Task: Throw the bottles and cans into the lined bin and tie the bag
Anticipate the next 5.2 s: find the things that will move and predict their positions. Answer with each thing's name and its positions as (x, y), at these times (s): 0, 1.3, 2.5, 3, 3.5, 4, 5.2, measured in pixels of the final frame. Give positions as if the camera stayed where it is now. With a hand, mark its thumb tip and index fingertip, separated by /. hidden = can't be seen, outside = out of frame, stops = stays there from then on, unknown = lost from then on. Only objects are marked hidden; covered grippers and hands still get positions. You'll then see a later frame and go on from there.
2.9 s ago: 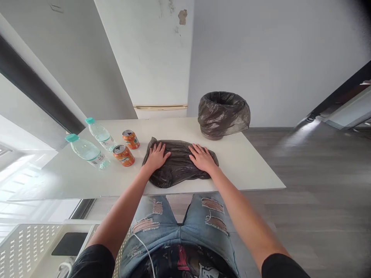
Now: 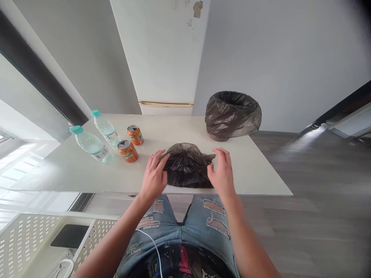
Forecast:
loose black trash bag: (188, 166) (190, 173) (172, 162) (172, 162) (172, 163) (174, 163) (173, 153)
left hand: (163, 169)/(172, 152) (186, 198)/(194, 177) (153, 168)/(153, 161) (172, 164)/(170, 154) (170, 159)/(169, 149) (168, 152)/(166, 144) (163, 143)/(158, 140)
right hand: (209, 164)/(206, 150) (209, 203)/(206, 185) (183, 157)/(187, 149) (174, 164)/(171, 154) (178, 158)/(175, 152) (185, 153)/(183, 147) (185, 152)/(191, 144)

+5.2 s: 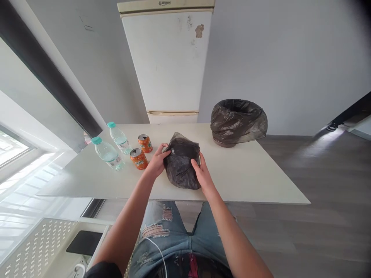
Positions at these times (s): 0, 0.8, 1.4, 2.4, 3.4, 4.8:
loose black trash bag: (182, 161) (189, 152) (188, 168) (188, 164) stops
left hand: (172, 151)/(167, 148) (172, 159)/(177, 157) (189, 169)/(190, 158) (189, 170)/(189, 159) (190, 170)/(190, 160) (193, 179)/(193, 172)
right hand: (193, 159)/(199, 151) (203, 160)/(198, 157) (194, 167)/(188, 159) (193, 166)/(190, 157) unknown

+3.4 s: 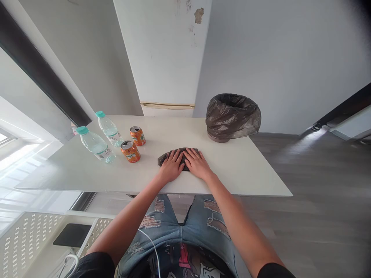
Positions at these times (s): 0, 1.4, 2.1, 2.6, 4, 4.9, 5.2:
loose black trash bag: (181, 158) (180, 159) (184, 170) (181, 174) (183, 170) stops
left hand: (182, 164)/(183, 154) (185, 173)/(185, 165) (175, 195)/(183, 187) (173, 179)/(174, 180) (183, 173)/(184, 161) stops

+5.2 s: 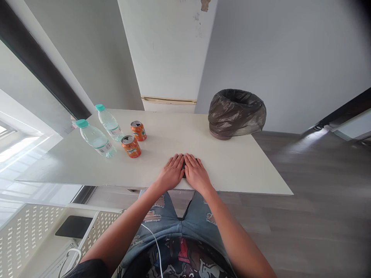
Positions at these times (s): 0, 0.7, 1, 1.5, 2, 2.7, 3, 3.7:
loose black trash bag: (184, 166) (184, 166) (184, 167) (185, 167) (248, 172) (260, 173) stops
left hand: (183, 169)/(185, 158) (183, 169)/(184, 156) (168, 161)/(171, 152) (166, 161)/(171, 157) stops
right hand: (186, 166)/(184, 156) (186, 166)/(184, 156) (198, 160)/(198, 148) (166, 187)/(165, 169) (229, 187)/(227, 168) (245, 185)/(239, 170) (242, 181)/(236, 168) (191, 157)/(192, 160)

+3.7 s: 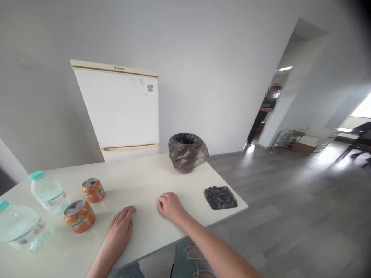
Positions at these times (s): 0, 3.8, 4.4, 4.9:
small bin with black liner: (187, 152) (141, 168) (122, 170) (122, 170)
clear plastic bottle with teal cap: (23, 227) (23, 227) (23, 227) (13, 231)
left hand: (127, 220)/(135, 212) (119, 253)/(119, 257) (46, 260)/(46, 255) (36, 233)/(3, 238)
right hand: (160, 203)/(161, 207) (140, 169)/(141, 167) (116, 232)/(109, 238) (58, 220)/(56, 217)

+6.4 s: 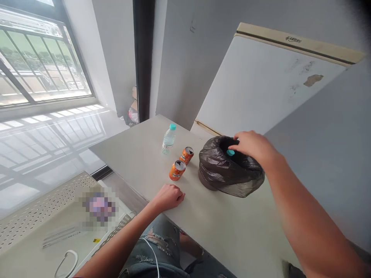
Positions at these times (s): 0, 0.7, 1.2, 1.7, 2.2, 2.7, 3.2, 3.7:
clear plastic bottle with teal cap: (169, 139) (178, 134) (274, 143) (238, 159) hidden hidden hidden hidden
orange soda can: (177, 171) (177, 171) (177, 171) (177, 171) (175, 170) (240, 135) (229, 155) hidden
right hand: (230, 146)/(235, 143) (184, 126)/(182, 126) (299, 132)/(299, 125) (242, 162)/(239, 160) (179, 169)/(177, 163) (244, 143)/(246, 129) (232, 140)/(228, 139) (184, 152)/(185, 148)

